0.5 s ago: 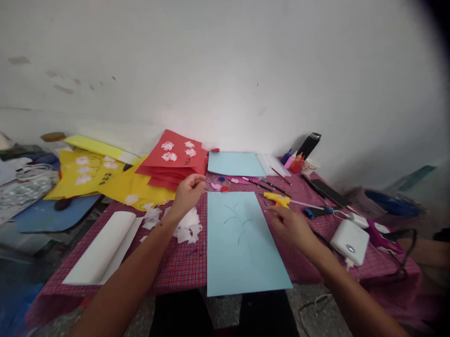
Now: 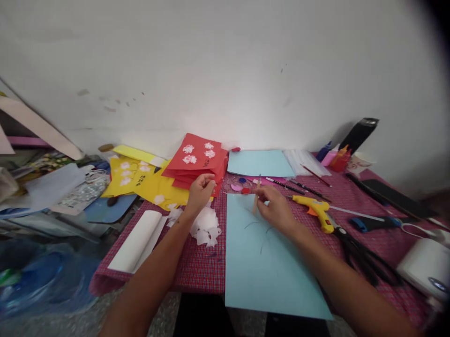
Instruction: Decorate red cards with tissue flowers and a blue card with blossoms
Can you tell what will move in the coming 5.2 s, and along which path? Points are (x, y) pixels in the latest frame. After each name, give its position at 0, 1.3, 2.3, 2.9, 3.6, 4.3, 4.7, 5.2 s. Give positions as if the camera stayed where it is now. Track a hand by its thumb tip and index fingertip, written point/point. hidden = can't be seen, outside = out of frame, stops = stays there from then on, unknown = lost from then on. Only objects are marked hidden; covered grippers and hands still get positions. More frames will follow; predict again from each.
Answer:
plain wooden pencil: (262, 193) (288, 190) (273, 196) (275, 191) (269, 197) (262, 205) (262, 210) (265, 204)
small white tissue square: hidden (234, 196) (242, 196) (237, 206) (231, 219) stops
left hand: (214, 181)/(214, 179) (230, 196)/(228, 200) (242, 201)/(242, 199) (218, 217)/(230, 221) (238, 205)/(238, 207) (233, 202)/(234, 203) (233, 202)/(232, 201) (235, 201)/(235, 204)
right hand: (259, 200)/(251, 194) (276, 188)/(273, 190) (260, 197)/(256, 198) (268, 188)/(263, 191) (260, 198)/(255, 199) (254, 207)/(248, 205) (252, 211)/(245, 206) (256, 204)/(251, 201)

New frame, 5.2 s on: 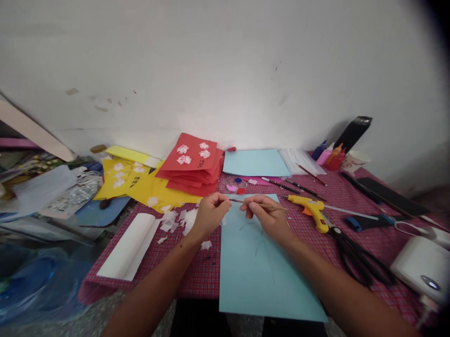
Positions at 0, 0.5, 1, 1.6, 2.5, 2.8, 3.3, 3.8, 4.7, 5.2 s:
plain wooden pencil: (259, 205) (264, 200) (263, 198) (256, 203) (263, 197) (264, 196) (264, 197) (264, 197) (264, 208) (261, 213)
right hand: (251, 205)/(245, 202) (256, 199)/(252, 200) (256, 196)/(252, 198) (250, 201)/(247, 206) (262, 192)/(254, 194) (258, 193)/(254, 197) (258, 193)/(255, 198) (258, 193)/(256, 197) (248, 208)/(244, 205) (248, 209)/(244, 207)

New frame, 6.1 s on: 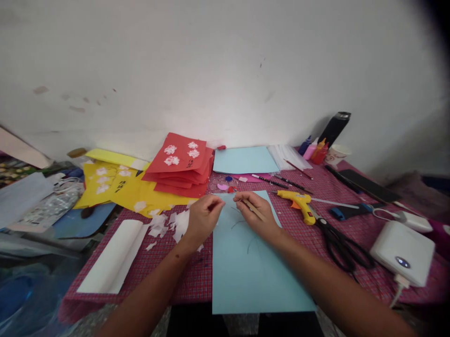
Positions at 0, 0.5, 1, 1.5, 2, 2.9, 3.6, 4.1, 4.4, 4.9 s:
plain wooden pencil: (252, 207) (252, 208) (252, 210) (252, 209) (253, 209) (252, 209) (254, 207) (263, 190) (261, 191) (258, 200)
left hand: (225, 203)/(225, 206) (230, 207)/(233, 208) (230, 208)/(229, 211) (230, 208)/(235, 209) (230, 208)/(236, 204) (230, 207)/(228, 211) (228, 205)/(224, 208) (223, 201)/(226, 200) (222, 200)/(224, 194) (227, 205)/(223, 203)
right hand: (240, 204)/(237, 200) (238, 205)/(236, 202) (238, 206)/(235, 203) (238, 206)/(236, 203) (239, 204)/(236, 201) (239, 205)/(236, 202) (241, 202)/(239, 198) (257, 183)/(247, 188) (255, 185)/(246, 188) (243, 201)/(240, 199)

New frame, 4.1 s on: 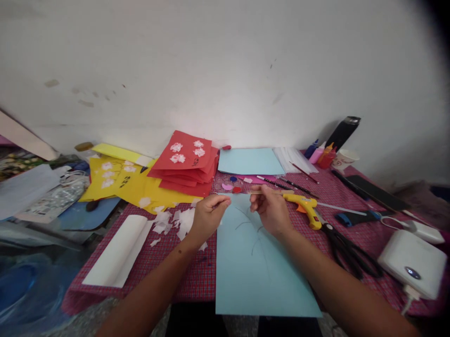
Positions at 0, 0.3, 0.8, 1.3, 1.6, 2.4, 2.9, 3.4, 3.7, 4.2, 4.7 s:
plain wooden pencil: (269, 192) (267, 193) (265, 202) (251, 215) (251, 215) (266, 203) (265, 204) (259, 209) (258, 212) (258, 213) (258, 216)
left hand: (228, 201)/(230, 200) (227, 200)/(229, 194) (232, 206)/(228, 203) (232, 213)/(228, 213) (233, 213)/(229, 214) (235, 211)/(238, 213) (235, 208)/(239, 203) (235, 211)/(239, 210) (204, 221)/(206, 222) (182, 229)/(185, 222) (222, 214)/(223, 218)
right hand: (264, 185)/(253, 189) (261, 186)/(251, 189) (249, 202)/(245, 200) (240, 213)/(238, 214) (242, 215)/(240, 215) (250, 199)/(252, 200) (247, 202)/(251, 200) (241, 209)/(246, 206) (244, 213)/(245, 210) (249, 206)/(239, 213) (249, 210)/(238, 218)

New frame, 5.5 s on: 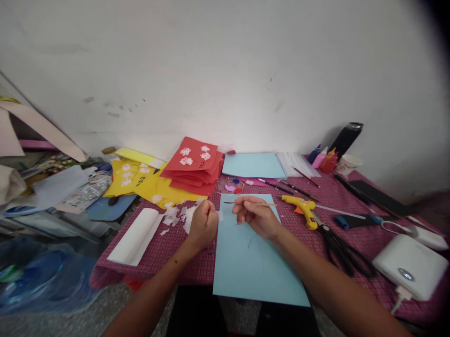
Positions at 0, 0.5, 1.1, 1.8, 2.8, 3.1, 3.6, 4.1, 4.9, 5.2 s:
plain wooden pencil: (248, 204) (251, 199) (253, 198) (253, 202) (257, 204) (257, 203) (257, 203) (257, 204) (259, 202) (264, 199)
small white tissue square: (221, 215) (221, 215) (219, 216) (234, 203) (237, 206) (237, 206) (237, 206) (237, 205) (239, 203) (244, 195)
left hand: (211, 211)/(212, 216) (172, 221)/(175, 217) (221, 213)/(215, 212) (231, 206)/(229, 210) (169, 217)/(170, 219) (175, 216)/(178, 213) (170, 218)/(173, 219) (176, 215)/(181, 213) (220, 201)/(218, 192) (248, 195)/(248, 197)
right hand: (244, 204)/(236, 203) (247, 194)/(237, 198) (248, 194)/(239, 198) (242, 202)/(241, 197) (242, 203)/(244, 201) (242, 203)/(244, 201) (242, 203)/(244, 201) (242, 203)/(244, 201) (244, 201)/(246, 200) (250, 194)/(252, 193)

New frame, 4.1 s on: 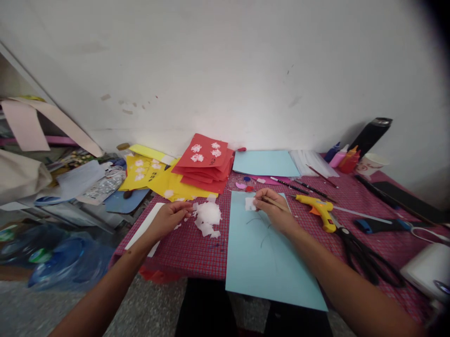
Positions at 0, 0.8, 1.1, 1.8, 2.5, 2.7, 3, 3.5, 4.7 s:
plain wooden pencil: (271, 202) (274, 201) (279, 197) (278, 197) (277, 198) (276, 197) (276, 194) (277, 190) (277, 188)
small white tissue square: (250, 203) (253, 201) (259, 193) (252, 192) (252, 193) (253, 194) (251, 192) (256, 193) (257, 194)
left hand: (189, 211)/(193, 208) (233, 198)/(231, 189) (262, 193)/(261, 195) (253, 190)/(254, 192) (250, 187)/(254, 192) (251, 187)/(255, 191) (255, 195)/(258, 191) (256, 193)/(259, 192) (256, 199)/(264, 199)
right hand: (255, 201)/(257, 199) (257, 198)/(260, 198) (264, 192)/(266, 191) (266, 191)/(257, 193) (263, 192)/(255, 194) (263, 192)/(254, 194) (268, 186)/(260, 191) (265, 187)/(262, 192) (263, 191)/(262, 192)

